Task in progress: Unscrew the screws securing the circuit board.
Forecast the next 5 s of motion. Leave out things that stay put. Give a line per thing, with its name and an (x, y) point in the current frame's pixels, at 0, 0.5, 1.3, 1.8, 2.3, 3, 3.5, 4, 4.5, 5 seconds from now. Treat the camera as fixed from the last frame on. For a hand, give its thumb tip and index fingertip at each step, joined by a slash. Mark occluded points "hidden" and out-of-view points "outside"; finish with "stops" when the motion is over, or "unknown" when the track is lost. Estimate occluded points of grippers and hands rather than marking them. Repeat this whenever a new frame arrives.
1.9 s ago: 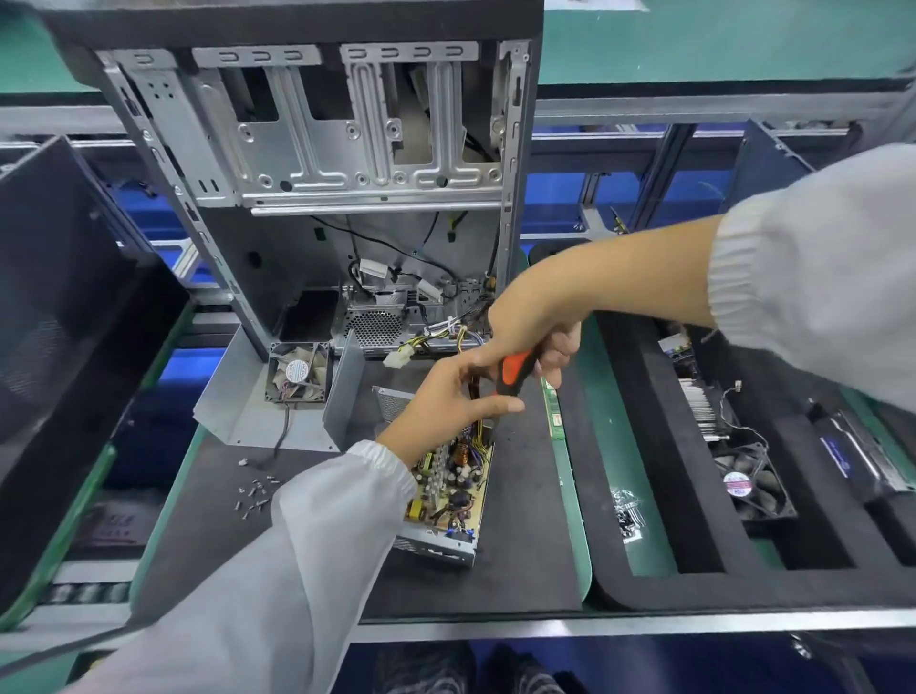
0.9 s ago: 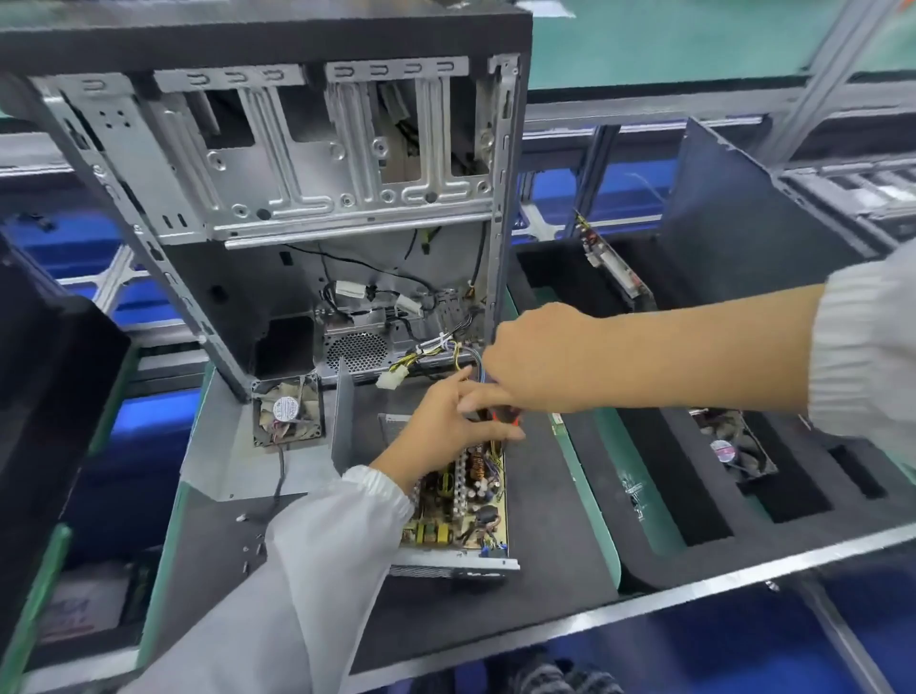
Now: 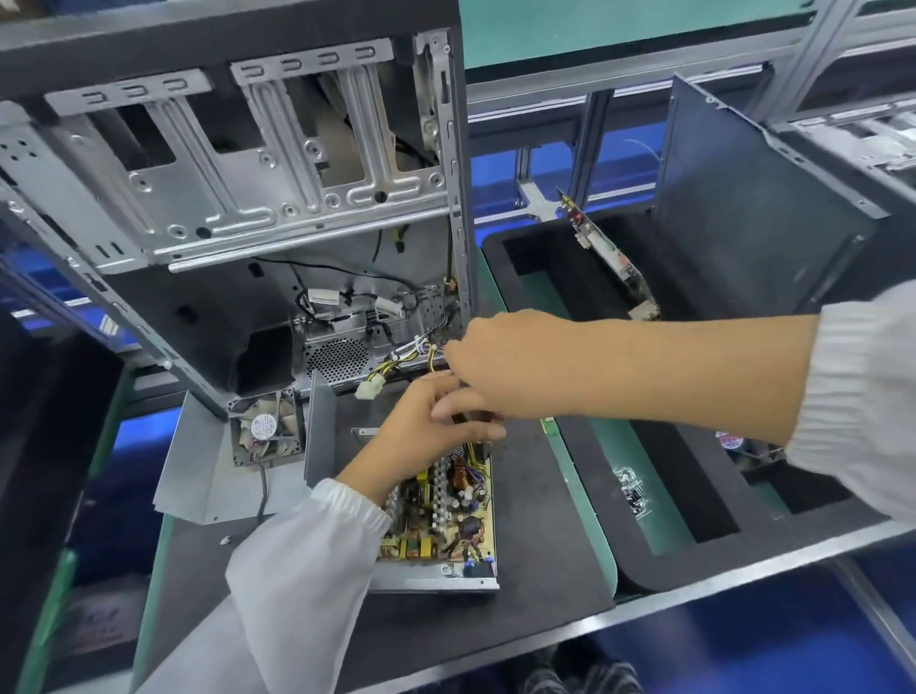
orange and black screwdriver: (479, 412) (488, 416) (499, 355) (336, 368) (383, 429) (420, 479) (409, 432) (400, 399) (453, 363) (494, 355)
yellow power supply circuit board with wires: (434, 507) (434, 507) (434, 507) (434, 507) (434, 507) (428, 509) (415, 483) (412, 449) (467, 421) (515, 425)
perforated metal power supply base: (426, 515) (426, 515) (426, 515) (426, 515) (426, 515) (424, 533) (422, 522) (433, 483) (426, 477) (424, 468)
left hand: (501, 433)/(498, 413) (505, 425)/(508, 408) (431, 396)/(455, 430) (267, 471)/(279, 482) (249, 525)/(238, 534) (384, 582)/(364, 590) (384, 563)/(339, 553) (399, 513)/(356, 509) (403, 513)/(403, 519) (398, 514)/(392, 507)
right hand: (436, 403)/(467, 366) (458, 373)/(461, 362) (495, 323)/(491, 315) (343, 311)/(377, 335) (397, 504)/(404, 474) (429, 499)/(450, 506) (421, 456)/(443, 470) (410, 417)/(439, 426) (466, 387)/(496, 387) (506, 382)/(532, 374)

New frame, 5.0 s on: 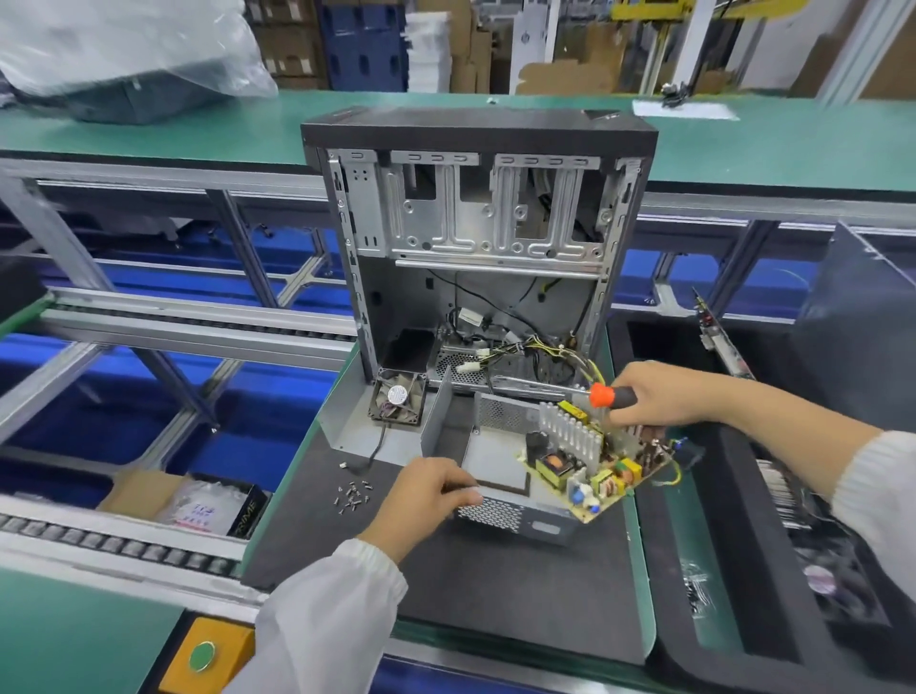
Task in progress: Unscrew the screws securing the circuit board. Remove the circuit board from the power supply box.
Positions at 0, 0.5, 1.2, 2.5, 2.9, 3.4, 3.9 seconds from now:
orange and black screwdriver: (601, 395) (683, 366) (636, 365) (679, 424) (670, 446) (611, 461) (625, 436)
yellow power supply circuit board with wires: (601, 458) (667, 437) (595, 417) (521, 542) (525, 557) (522, 556) (523, 541)
perforated metal power supply base: (514, 465) (539, 461) (520, 447) stops
left hand: (480, 494)/(476, 488) (493, 431)/(473, 448) (506, 345)/(529, 383) (490, 533)/(501, 510) (496, 540)/(503, 536) (485, 524)/(460, 517) (452, 497)/(442, 500)
right hand: (604, 420)/(629, 420) (676, 392)/(714, 394) (626, 384)/(676, 402) (635, 428)/(632, 430) (633, 441)/(638, 457) (586, 476)/(590, 482) (602, 441)/(612, 452)

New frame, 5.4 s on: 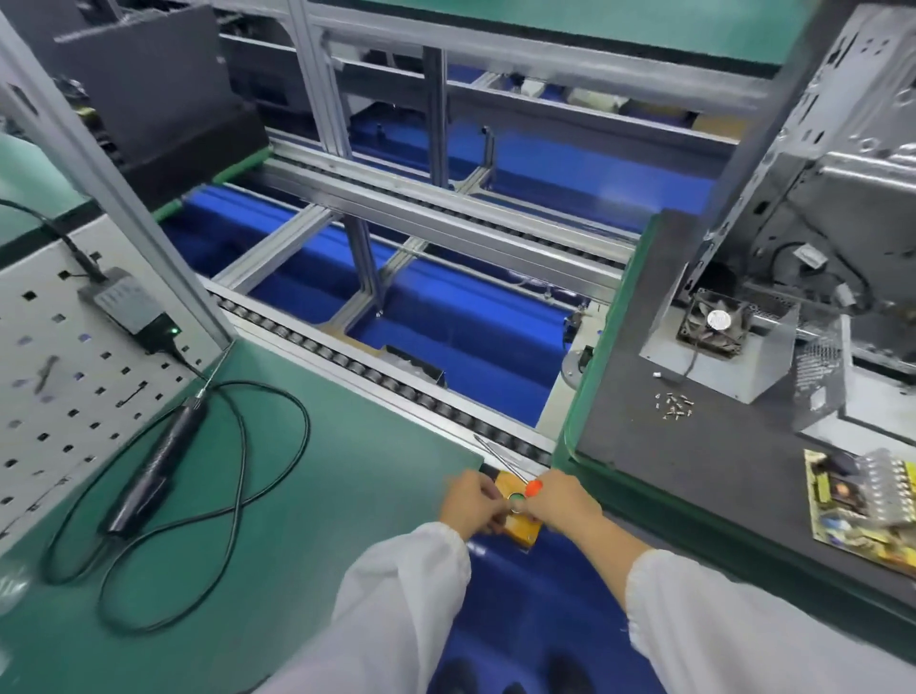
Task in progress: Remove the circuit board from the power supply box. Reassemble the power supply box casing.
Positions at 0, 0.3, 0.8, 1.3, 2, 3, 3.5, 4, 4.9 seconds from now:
orange and black screwdriver: (534, 488) (530, 483) (697, 447) outside outside outside outside outside outside
open black computer case: hidden hidden outside outside outside outside outside outside (868, 298)
left hand: (516, 506)/(501, 512) (515, 485)/(509, 499) (703, 424)/(693, 450) outside outside outside outside/(901, 236) (769, 176)/(761, 200) (689, 255)/(697, 248)
right hand: (508, 501)/(536, 505) (524, 491)/(535, 498) (677, 457)/(687, 453) outside outside outside outside outside outside

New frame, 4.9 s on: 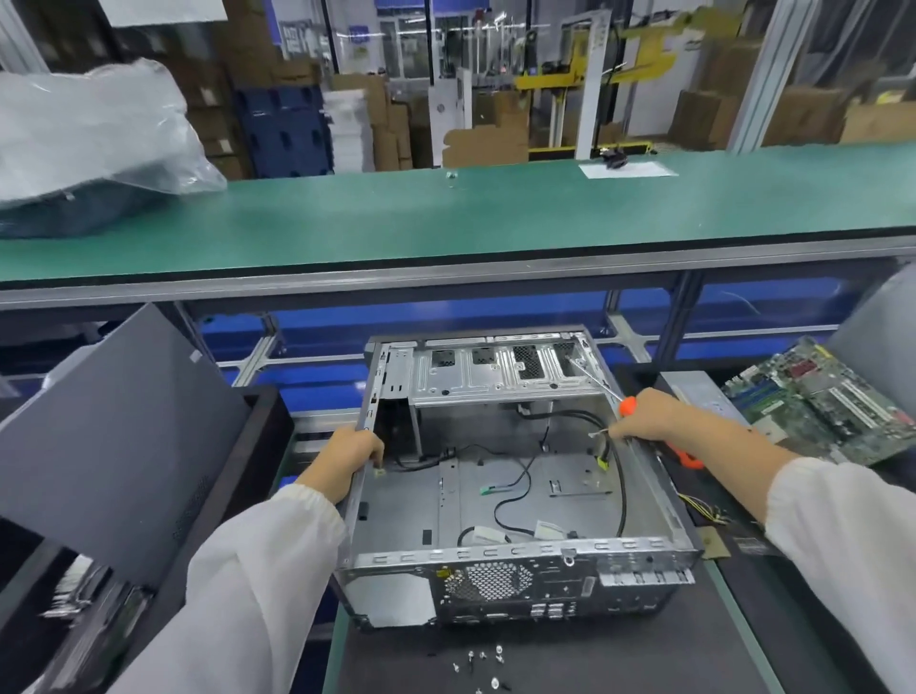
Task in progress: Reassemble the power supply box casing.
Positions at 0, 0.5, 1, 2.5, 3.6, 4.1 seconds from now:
orange and black screwdriver: (628, 408) (666, 341) (645, 402) (648, 400) (504, 636) (451, 635)
open black computer case: (508, 479) (518, 369) (491, 360) (508, 344) (507, 351) (507, 351)
bunch of small screws: (484, 667) (484, 667) (484, 667) (484, 667) (484, 667) (451, 649)
left hand: (376, 465)/(377, 460) (373, 394)/(366, 381) (379, 426)/(354, 383) (406, 421)/(393, 394) (437, 679)/(441, 618) (440, 692)/(439, 645)
right hand: (616, 441)/(636, 432) (635, 361)/(668, 369) (618, 395)/(628, 392) (621, 395)/(631, 397) (481, 688)/(501, 652) (442, 685)/(448, 659)

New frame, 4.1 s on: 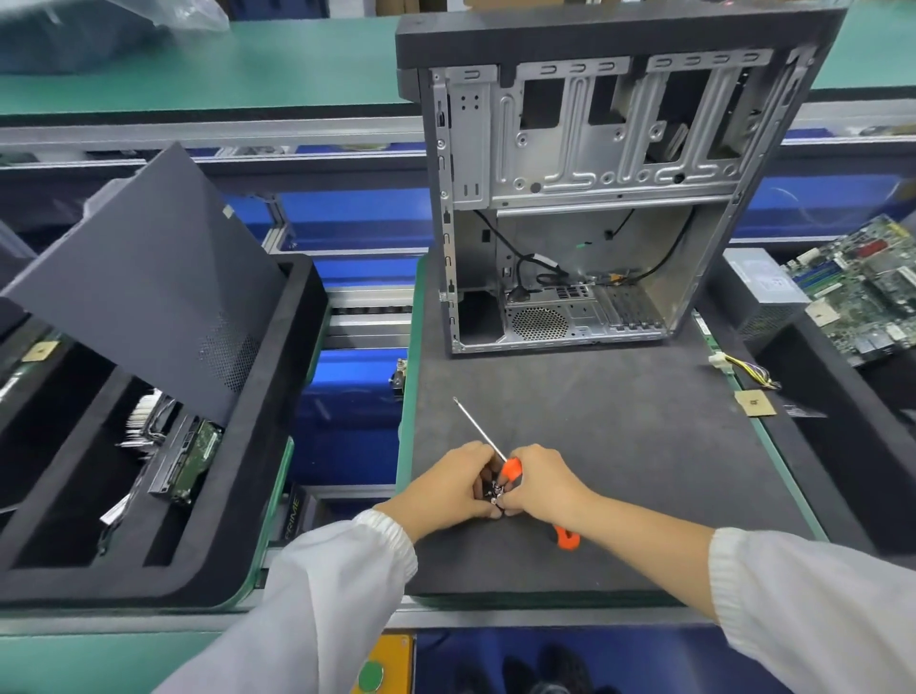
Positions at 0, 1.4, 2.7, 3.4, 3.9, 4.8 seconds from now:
orange and black screwdriver: (511, 468) (548, 438) (709, 306) (692, 269) (624, 331) (542, 399)
bunch of small screws: (494, 492) (463, 498) (463, 498) hidden hidden hidden
closed grey power supply box: (759, 293) (759, 293) (755, 290) (819, 254) (788, 340) (676, 377)
left hand: (502, 511)/(501, 475) (476, 436)/(478, 436) (699, 291)/(724, 296) (683, 249)/(708, 255) (612, 302)/(636, 328) (569, 338)/(578, 385)
right hand: (505, 505)/(508, 487) (524, 449)/(546, 452) (727, 291)/(769, 272) (823, 236)/(866, 204) (843, 313)/(847, 308) (714, 359)/(729, 293)

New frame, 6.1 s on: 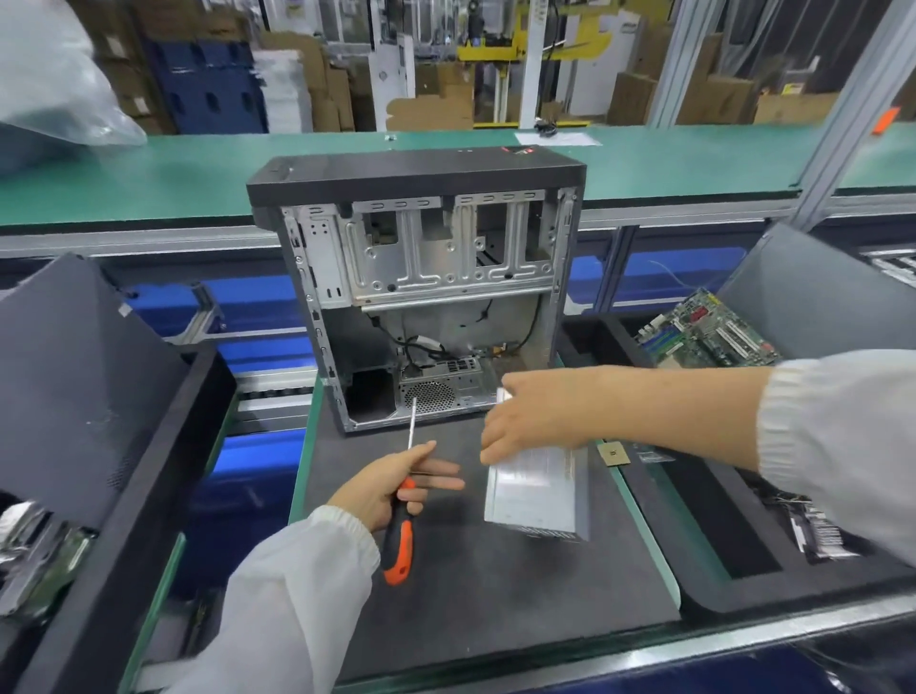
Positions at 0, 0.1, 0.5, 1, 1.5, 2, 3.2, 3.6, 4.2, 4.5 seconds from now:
orange and black screwdriver: (406, 486) (400, 494) (371, 507) (284, 509) (264, 528) (262, 521) (285, 525) (315, 486) (542, 408) (556, 414)
bunch of small screws: hidden hidden hidden hidden hidden hidden hidden hidden (677, 444) (663, 481)
closed grey power supply box: (541, 475) (542, 491) (487, 486) stops
left hand: (438, 447)/(455, 480) (425, 445)/(445, 486) (402, 448)/(410, 514) (307, 455)/(324, 494) (283, 476)/(305, 508) (284, 471)/(308, 500) (310, 478)/(329, 507) (337, 440)/(359, 465) (560, 373)/(582, 396) (564, 378)/(588, 397)
right hand: (555, 435)/(477, 453) (529, 447)/(473, 467) (440, 489)/(426, 495) (322, 562)/(351, 526) (335, 613)/(354, 588) (330, 563)/(352, 553) (341, 563)/(344, 562) (345, 526)/(356, 552) (646, 450)/(657, 456) (662, 488)/(652, 486)

